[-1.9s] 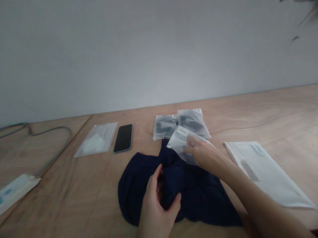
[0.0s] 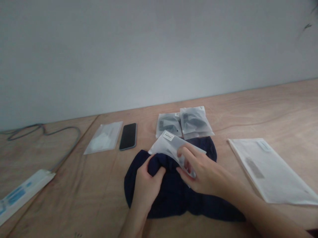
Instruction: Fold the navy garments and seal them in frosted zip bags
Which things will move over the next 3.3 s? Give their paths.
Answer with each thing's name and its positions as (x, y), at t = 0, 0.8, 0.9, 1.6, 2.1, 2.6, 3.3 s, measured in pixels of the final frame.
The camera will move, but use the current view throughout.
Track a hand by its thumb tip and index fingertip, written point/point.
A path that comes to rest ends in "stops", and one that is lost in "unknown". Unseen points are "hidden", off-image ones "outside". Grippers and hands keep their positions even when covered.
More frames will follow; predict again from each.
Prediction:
navy garment: (165, 169) (170, 181) (168, 181) (181, 178) (182, 178) (184, 178) (185, 178)
frosted zip bag: (175, 149) (182, 164) (183, 166) (181, 176) (181, 176) (183, 177) (185, 174)
left hand: (165, 165)/(162, 154) (162, 158)/(165, 160) (159, 159)/(164, 160) (173, 165)/(173, 162) (177, 161)/(177, 162) (162, 148)/(163, 153) (169, 164)/(168, 170)
right hand: (184, 168)/(178, 163) (178, 199)/(179, 207) (177, 200)/(181, 208) (189, 171)/(185, 154) (186, 174)/(181, 155) (168, 144)/(166, 147) (171, 141)/(170, 145)

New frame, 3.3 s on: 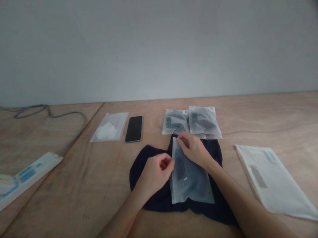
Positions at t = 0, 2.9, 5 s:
navy garment: (191, 177) (175, 117) (175, 117)
frosted zip bag: (190, 173) (175, 118) (175, 118)
navy garment: (161, 197) (182, 180) (197, 181)
right hand: (179, 139)/(177, 143) (237, 193)/(226, 182) (191, 161)/(186, 165)

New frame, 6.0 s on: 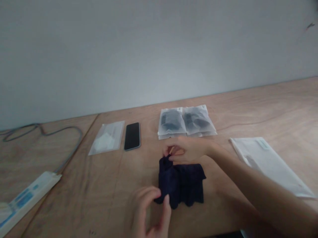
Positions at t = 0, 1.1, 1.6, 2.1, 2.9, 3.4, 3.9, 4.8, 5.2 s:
navy garment: (180, 183) (178, 179) (178, 177) (180, 177) (161, 183) (176, 173) (173, 169) (173, 174) (180, 168)
frosted zip bag: (268, 163) (268, 163) (268, 163) (249, 159) (196, 156) (191, 155) (185, 155) (188, 164) (182, 165)
left hand: (168, 199)/(168, 197) (170, 191)/(176, 175) (162, 190)/(165, 174) (169, 184)/(162, 173) (150, 183)/(147, 176) (168, 169)/(164, 163) (169, 167)/(165, 162) (175, 166)/(174, 158) (175, 163)/(174, 157)
right hand: (172, 162)/(167, 159) (190, 184)/(178, 173) (220, 169)/(209, 154) (239, 166)/(234, 164) (191, 161)/(187, 163) (182, 169)/(174, 166) (188, 162)/(182, 151) (183, 171)/(185, 175) (188, 173)/(182, 155)

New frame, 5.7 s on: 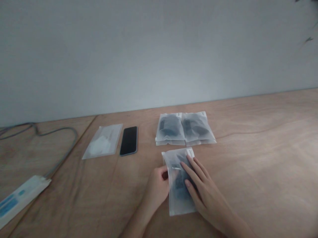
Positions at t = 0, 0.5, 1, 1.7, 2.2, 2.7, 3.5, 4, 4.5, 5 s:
navy garment: (184, 182) (186, 180) (190, 187) (192, 184) (186, 186) (191, 182) (184, 128) stops
frosted zip bag: (183, 182) (187, 182) (190, 187) (193, 184) (188, 187) (192, 178) (186, 127) stops
left hand: (183, 171)/(183, 171) (162, 155)/(162, 161) (173, 151)/(172, 157) (178, 197)/(174, 206) unknown
right hand: (188, 182)/(182, 164) (187, 160)/(178, 155) (176, 151)/(175, 156) (182, 146)/(180, 151) (178, 181)/(174, 162) (197, 179)/(187, 165) (182, 125)/(178, 118) (188, 192)/(177, 173) (187, 189)/(177, 170) (187, 189)/(176, 171)

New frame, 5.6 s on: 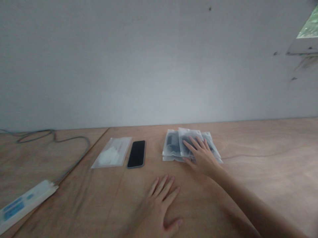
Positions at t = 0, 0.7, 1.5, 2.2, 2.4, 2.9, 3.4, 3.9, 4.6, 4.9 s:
navy garment: (192, 145) (204, 194) (210, 196) (204, 197) (203, 199) (197, 197) (177, 205) (215, 206) (197, 209) (191, 207)
frosted zip bag: (192, 143) (203, 191) (210, 194) (204, 197) (203, 199) (198, 198) (216, 204) (264, 199) stops
left hand: (178, 223)/(181, 188) (180, 213)/(183, 205) (200, 217)/(190, 224) (176, 168)/(173, 170) (181, 197)/(176, 204) (190, 204)/(188, 206) (162, 205)/(159, 194) (206, 212)/(213, 200) (168, 218)/(169, 214) (160, 229)/(163, 216)
right hand: (186, 156)/(184, 141) (207, 223)/(192, 209) (212, 229)/(201, 231) (207, 234)/(201, 236) (208, 229)/(207, 201) (202, 201)/(193, 182) (218, 211)/(208, 191) (243, 196)/(230, 184) (178, 182)/(175, 183) (174, 174)/(168, 177)

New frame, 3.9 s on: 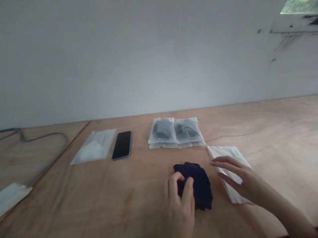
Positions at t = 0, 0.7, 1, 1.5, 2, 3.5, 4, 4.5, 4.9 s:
navy garment: (195, 185) (178, 190) (172, 189) (171, 188) (158, 192) (166, 183) (165, 195) (167, 199) (167, 199)
left hand: (188, 191)/(194, 180) (151, 203)/(152, 199) (143, 214)/(146, 202) (143, 207)/(144, 199) (103, 215)/(104, 204) (129, 186)/(131, 184) unknown
right hand: (221, 172)/(211, 164) (161, 169)/(159, 170) (157, 161)/(152, 165) (154, 166)/(151, 165) (136, 172)/(137, 168) (200, 177)/(202, 179) (227, 220)/(222, 222) (187, 202)/(174, 181) (192, 202)/(180, 178)

